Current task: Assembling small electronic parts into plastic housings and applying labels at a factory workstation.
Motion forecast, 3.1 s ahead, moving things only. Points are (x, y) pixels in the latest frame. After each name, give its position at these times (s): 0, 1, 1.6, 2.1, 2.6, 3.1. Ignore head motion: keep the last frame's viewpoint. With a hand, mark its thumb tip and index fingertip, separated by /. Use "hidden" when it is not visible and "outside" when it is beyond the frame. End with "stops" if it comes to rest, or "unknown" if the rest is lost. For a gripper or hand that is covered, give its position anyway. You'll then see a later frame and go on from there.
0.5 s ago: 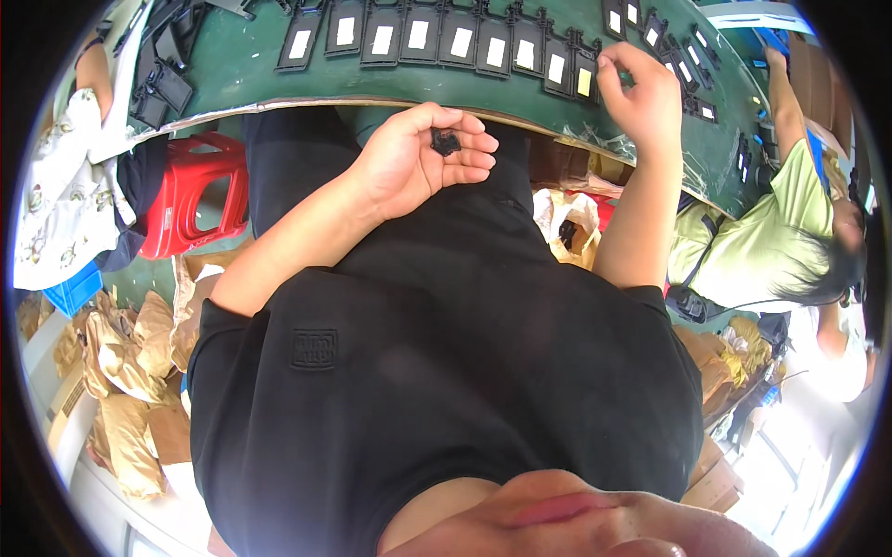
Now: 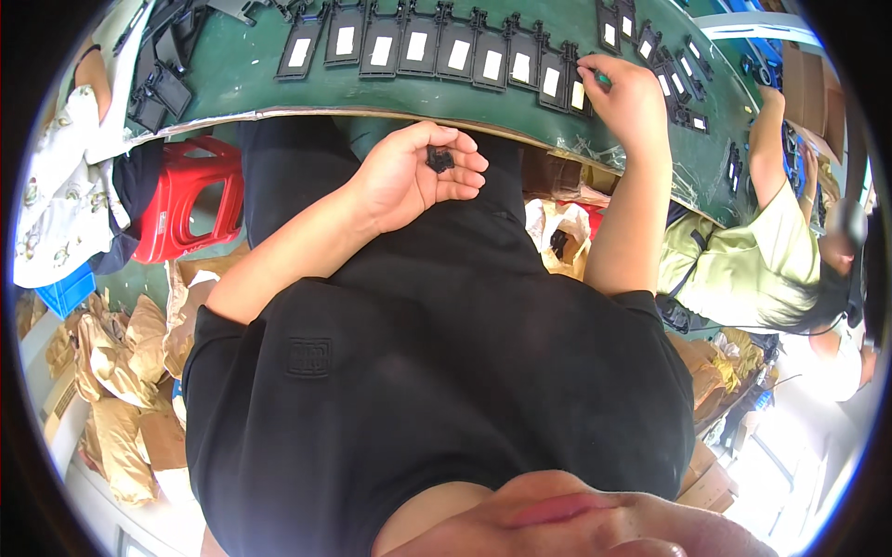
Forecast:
bunch of small black parts: (439, 155) (434, 157) (457, 160) (458, 172) (453, 171) (448, 174)
small black part: hidden hidden hidden (474, 165) (574, 67) (555, 52)
right hand: (583, 70)/(584, 63) (585, 71)/(585, 62) (598, 77)/(598, 67) (505, 174)/(490, 163) (581, 69)/(588, 61) (561, 55)/(564, 50)

